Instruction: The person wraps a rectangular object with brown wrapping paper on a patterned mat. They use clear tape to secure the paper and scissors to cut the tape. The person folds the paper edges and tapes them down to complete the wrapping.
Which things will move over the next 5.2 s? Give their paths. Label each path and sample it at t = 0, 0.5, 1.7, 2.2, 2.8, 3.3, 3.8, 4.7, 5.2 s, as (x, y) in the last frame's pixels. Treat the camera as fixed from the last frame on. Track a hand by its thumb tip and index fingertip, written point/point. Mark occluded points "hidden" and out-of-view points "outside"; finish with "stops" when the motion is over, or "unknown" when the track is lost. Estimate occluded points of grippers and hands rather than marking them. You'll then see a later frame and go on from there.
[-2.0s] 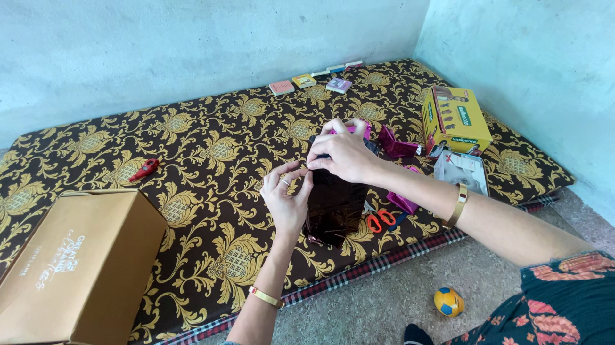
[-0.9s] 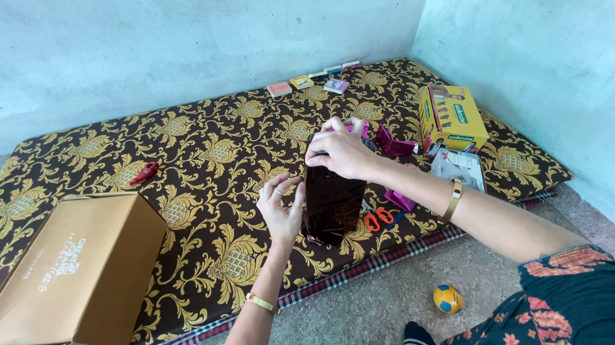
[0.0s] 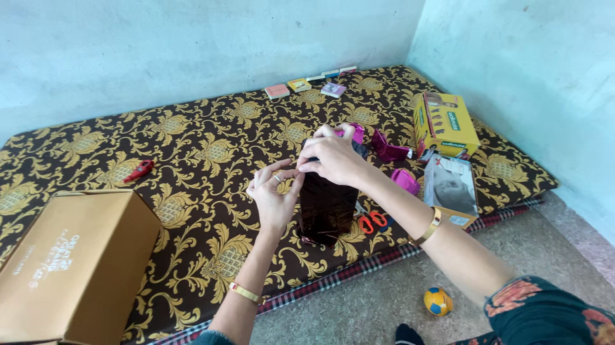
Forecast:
left hand: (303, 177)/(298, 173) (302, 176)/(298, 171) (302, 180)/(297, 176) (302, 189)/(298, 186) (303, 174)/(299, 171) (302, 183)/(298, 180) (301, 187)/(297, 184) (301, 181)/(298, 178) (300, 187)/(296, 183)

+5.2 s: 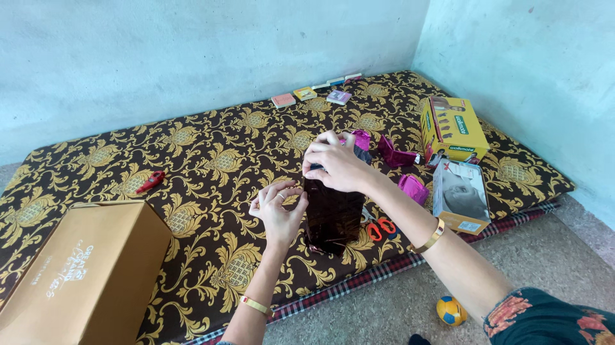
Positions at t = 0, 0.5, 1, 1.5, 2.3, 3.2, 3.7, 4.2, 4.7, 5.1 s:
left hand: (306, 197)/(302, 194) (305, 197)/(301, 194) (305, 197)/(295, 190) (296, 186)/(295, 178) (309, 180)/(302, 175) (305, 194)/(300, 191) (309, 198)/(304, 196) (308, 187)/(303, 182) (307, 195)/(304, 192) (306, 190)/(294, 170)
right hand: (307, 177)/(310, 173) (319, 181)/(304, 161) (315, 185)/(304, 163) (312, 182)/(300, 164) (309, 178)/(302, 173) (304, 178)/(307, 175) (309, 175)/(309, 173) (308, 176)/(310, 172) (308, 176)/(311, 173) (317, 174)/(315, 155)

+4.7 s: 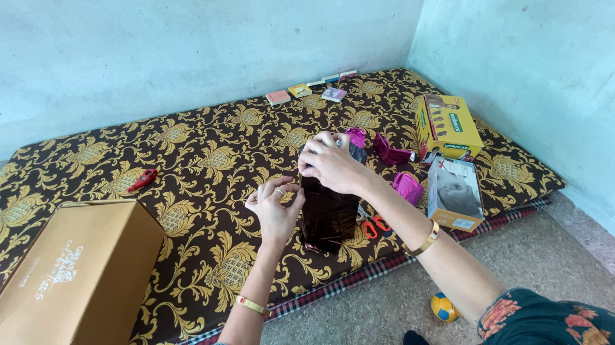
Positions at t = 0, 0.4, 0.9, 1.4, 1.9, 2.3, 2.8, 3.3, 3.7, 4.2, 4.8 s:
left hand: (302, 193)/(299, 190) (301, 188)/(290, 167) (361, 179)/(348, 168) (352, 168)/(348, 165) (351, 171)/(348, 167) (349, 168)/(350, 166) (351, 167)/(359, 158) (357, 169)/(358, 160) (356, 169)/(354, 165) stops
right hand: (304, 174)/(306, 171) (313, 172)/(310, 153) (363, 148)/(364, 133) (346, 185)/(360, 172) (347, 179)/(355, 172) (350, 176)/(354, 174) (353, 174)/(356, 172) (354, 175)/(356, 171) (355, 176)/(357, 171) (355, 174)/(362, 170) (357, 190)/(360, 186)

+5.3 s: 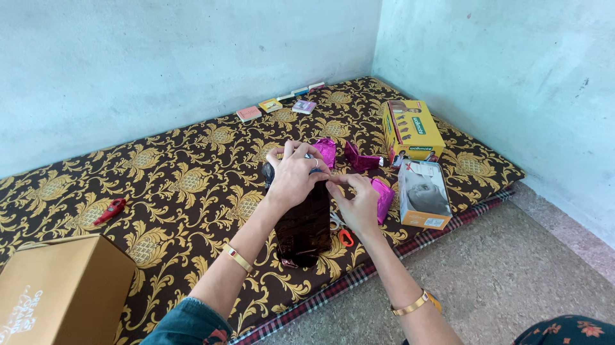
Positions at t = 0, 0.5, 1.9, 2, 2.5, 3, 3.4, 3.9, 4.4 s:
right hand: (330, 185)/(335, 180) (328, 184)/(333, 181) (328, 186)/(331, 180) (326, 186)/(330, 181) (328, 194)/(332, 190) (328, 198)/(333, 195) (330, 195)/(333, 193) (329, 185)/(333, 181) (328, 196)/(334, 192)

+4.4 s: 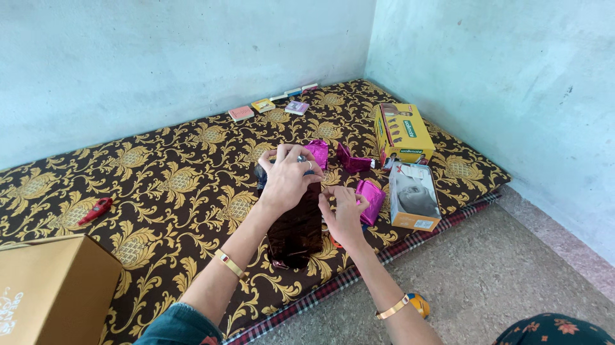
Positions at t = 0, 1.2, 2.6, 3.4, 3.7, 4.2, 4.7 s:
box wrapped in shiny brown paper: (293, 216) (279, 210) (303, 201) (302, 201) (298, 206) stops
left hand: (319, 179)/(318, 176) (229, 159)/(242, 173) (260, 176)/(278, 173) (297, 169)/(283, 148) (318, 194)/(311, 186) (317, 188)/(316, 185) (315, 187)/(313, 185)
right hand: (320, 198)/(326, 194) (300, 236)/(312, 202) (305, 222)/(322, 188) (306, 207)/(318, 186) (312, 202)/(319, 188) (315, 196)/(319, 189) (317, 196)/(319, 191)

